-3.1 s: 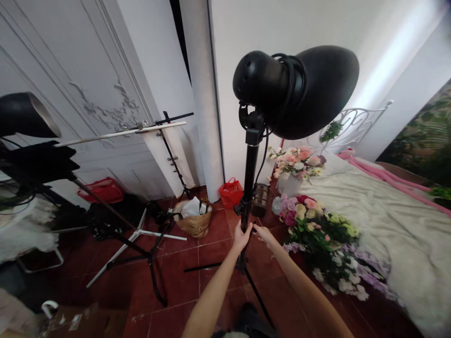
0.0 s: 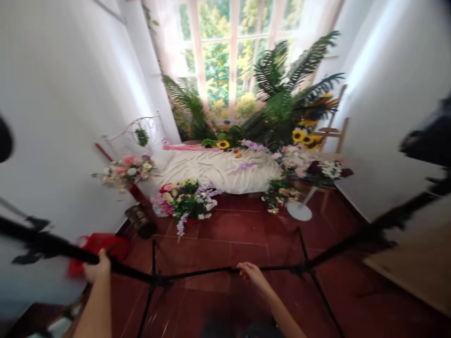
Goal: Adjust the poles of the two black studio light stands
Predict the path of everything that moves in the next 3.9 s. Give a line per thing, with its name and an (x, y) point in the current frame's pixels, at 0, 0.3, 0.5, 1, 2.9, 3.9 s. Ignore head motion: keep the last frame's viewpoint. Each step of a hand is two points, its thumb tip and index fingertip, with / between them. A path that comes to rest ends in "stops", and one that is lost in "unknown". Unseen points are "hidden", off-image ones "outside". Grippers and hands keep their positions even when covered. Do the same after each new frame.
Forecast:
black light stand with dome lamp: (46, 244) (186, 261) hidden hidden hidden hidden
black light stand with ZHEYU LED light: (384, 223) (384, 223) (384, 223) (378, 203) (372, 198) (373, 198)
left hand: (105, 252)/(99, 258) (221, 232)/(222, 238) (270, 226)/(268, 230) (414, 225)/(404, 216) (409, 215)/(395, 220) (412, 218)/(397, 223)
right hand: (239, 263)/(239, 268) (327, 267)/(323, 268) (367, 264)/(362, 264) (409, 240)/(408, 241) (407, 236)/(414, 242) (402, 238)/(405, 242)

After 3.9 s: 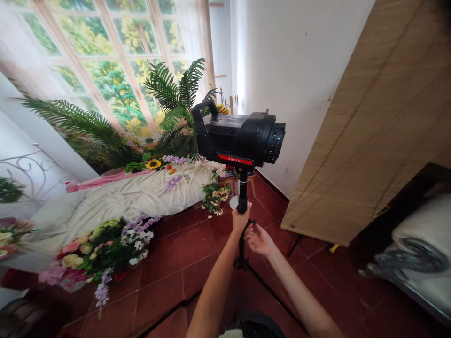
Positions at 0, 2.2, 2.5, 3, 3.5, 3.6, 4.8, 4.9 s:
black light stand with ZHEYU LED light: (242, 192) (246, 185) (248, 170) (247, 169) (247, 174) (247, 175) stops
right hand: (252, 224)/(252, 227) (236, 199)/(241, 192) (235, 183)/(241, 177) (236, 183)/(242, 176) (241, 201)/(250, 187) (248, 210)/(251, 199) unknown

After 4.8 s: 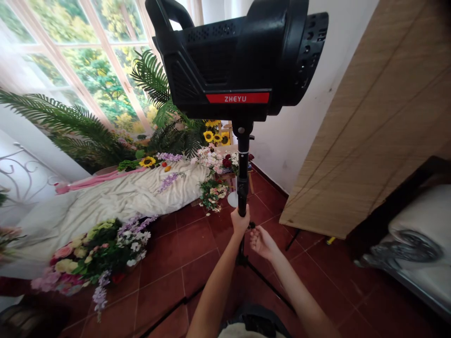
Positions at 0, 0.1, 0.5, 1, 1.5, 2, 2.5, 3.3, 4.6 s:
black light stand with ZHEYU LED light: (242, 177) (243, 176) (243, 177) (243, 177) (243, 176) (243, 176) (243, 177) (242, 176) (250, 185)
left hand: (249, 206)/(246, 215) (248, 206)/(246, 215) (248, 206)/(246, 214) (248, 207)/(246, 215) (248, 207)/(246, 214) (248, 207)/(246, 215) (248, 206)/(247, 215) (249, 207)/(247, 214) outside

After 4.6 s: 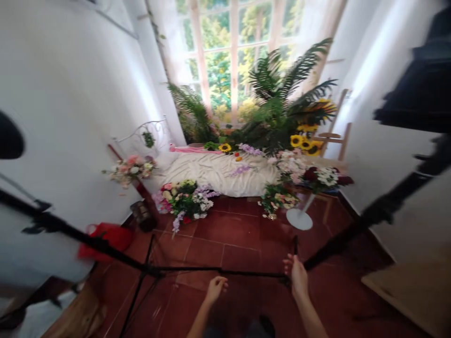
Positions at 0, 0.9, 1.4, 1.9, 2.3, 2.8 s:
black light stand with dome lamp: (56, 223) (56, 223) (48, 214) (35, 218) (35, 220) (45, 217)
left hand: (228, 277)/(227, 281) (83, 245)/(75, 244) (83, 235)/(88, 241) (85, 234)/(86, 242) (87, 236)/(88, 242) (88, 238)/(89, 243)
right hand: (294, 256)/(288, 258) (125, 256)/(127, 264) (92, 240)/(96, 244) (92, 239)/(96, 239) (95, 239)/(97, 238) (99, 241)/(96, 237)

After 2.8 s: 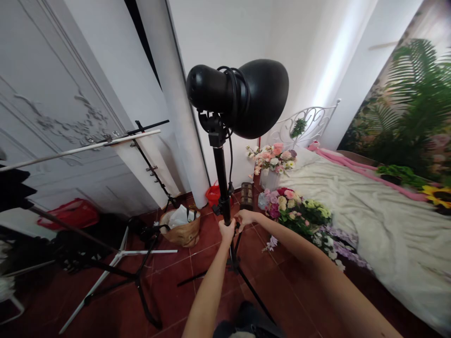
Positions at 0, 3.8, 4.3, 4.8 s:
black light stand with dome lamp: (221, 178) (230, 194) (229, 196) (228, 198)
right hand: (240, 233)/(239, 225) (221, 226)/(227, 216) (224, 229)/(225, 219) (225, 235)/(232, 218)

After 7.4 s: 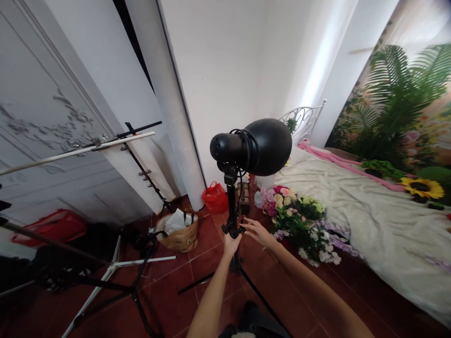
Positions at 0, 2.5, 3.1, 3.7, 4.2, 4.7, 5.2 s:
black light stand with dome lamp: (232, 202) (238, 201) outside hidden hidden hidden hidden
right hand: (247, 233)/(242, 226) outside unknown

